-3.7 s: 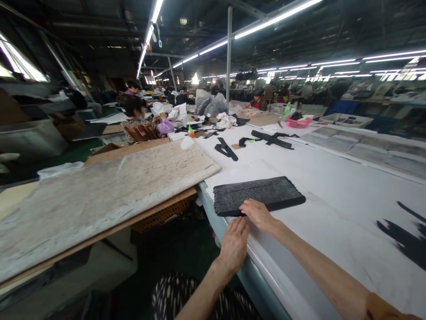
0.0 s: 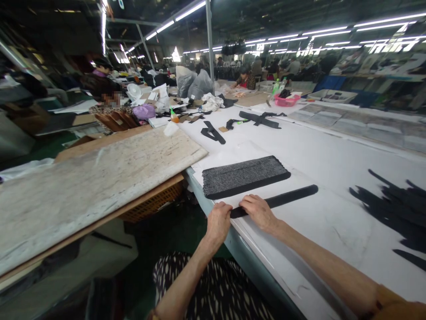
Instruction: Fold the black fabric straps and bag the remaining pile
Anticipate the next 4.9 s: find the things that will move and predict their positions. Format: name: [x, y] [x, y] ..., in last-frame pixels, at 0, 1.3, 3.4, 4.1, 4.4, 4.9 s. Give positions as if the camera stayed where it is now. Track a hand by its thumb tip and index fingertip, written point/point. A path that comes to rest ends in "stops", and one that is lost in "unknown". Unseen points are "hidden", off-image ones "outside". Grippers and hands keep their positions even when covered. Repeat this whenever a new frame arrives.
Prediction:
black fabric strap: [274, 202] [275, 203] [234, 223] [229, 224] [215, 232] [210, 236]
left hand: [228, 211]/[235, 211] [215, 222]/[225, 218] [199, 234]/[200, 235] [228, 222]/[227, 229] [215, 231]/[213, 237] [208, 236]/[206, 244]
right hand: [243, 205]/[242, 210] [247, 212]/[239, 212] [235, 219]/[235, 222] [258, 211]/[254, 212] [239, 215]/[237, 218] [249, 213]/[246, 216]

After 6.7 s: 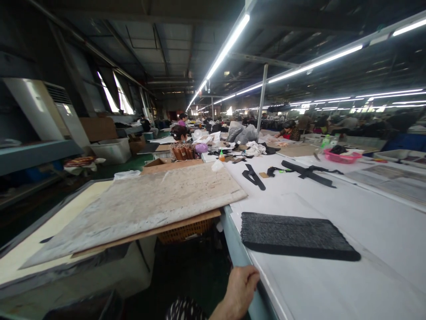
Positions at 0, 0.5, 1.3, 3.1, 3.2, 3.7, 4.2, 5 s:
black fabric strap: [301, 252] [301, 252] [298, 248] [404, 267] [367, 268] [332, 284] [322, 285] [347, 291]
left hand: [255, 276]/[259, 290] [261, 279]/[268, 279] [256, 277]/[269, 274] [260, 267]/[268, 253] [260, 262]/[267, 254] [270, 253]/[275, 269] [262, 277]/[268, 266] [272, 276]/[281, 278]

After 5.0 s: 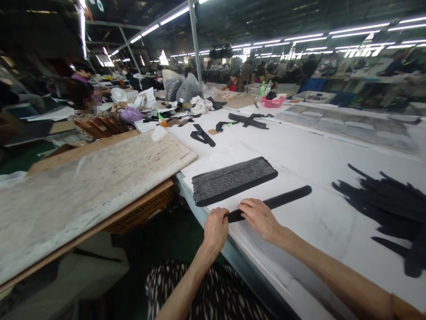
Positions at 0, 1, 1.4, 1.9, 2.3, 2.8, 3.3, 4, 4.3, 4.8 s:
black fabric strap: [269, 204] [267, 206] [267, 207] [264, 207] [257, 208] [250, 212] [234, 225] [225, 227] [222, 228] [204, 243]
left hand: [224, 217]/[231, 215] [220, 224]/[224, 222] [219, 226]/[226, 220] [206, 222]/[212, 224] [215, 219]/[214, 230] [209, 229]/[208, 237] [200, 239]/[197, 247] [220, 226]/[219, 235] [220, 227]/[219, 235] [203, 240]/[202, 249]
right hand: [245, 212]/[239, 212] [239, 216]/[237, 217] [238, 217]/[230, 216] [237, 217]/[228, 217] [230, 218]/[225, 219] [242, 215]/[237, 217] [238, 219]/[235, 221] [230, 223]/[230, 225] [247, 214]/[243, 217] [230, 222]/[230, 224]

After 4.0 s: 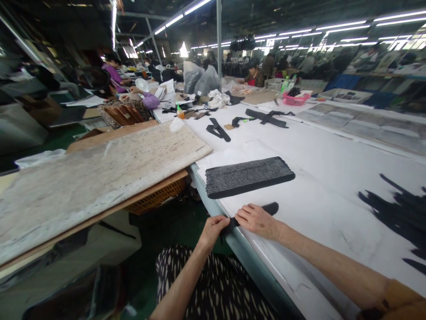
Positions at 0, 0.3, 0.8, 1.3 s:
black fabric strap: [236, 221] [233, 222] [213, 233] [212, 234]
left hand: [231, 219]/[229, 228] [231, 220]/[229, 227] [213, 230]/[211, 238] [211, 232]/[209, 239]
right hand: [241, 218]/[241, 220] [259, 212]/[255, 214] [241, 217]/[240, 219] [242, 218]/[241, 220]

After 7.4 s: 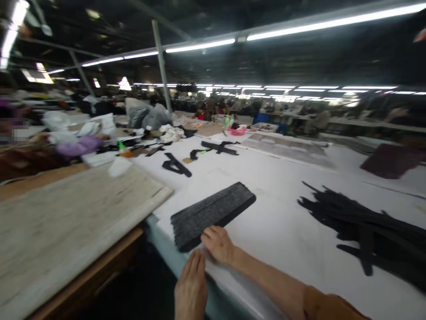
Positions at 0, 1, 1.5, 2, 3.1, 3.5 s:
black fabric strap: [225, 220] [231, 219] [273, 191] hidden [251, 242] [253, 240]
left hand: [194, 275]/[205, 257] [196, 259]/[202, 245] [200, 249]/[208, 231] [200, 247]/[207, 230] [202, 266]/[210, 259] [203, 267]/[208, 270]
right hand: [203, 240]/[206, 245] [208, 225]/[205, 232] [298, 172]/[301, 177] unknown

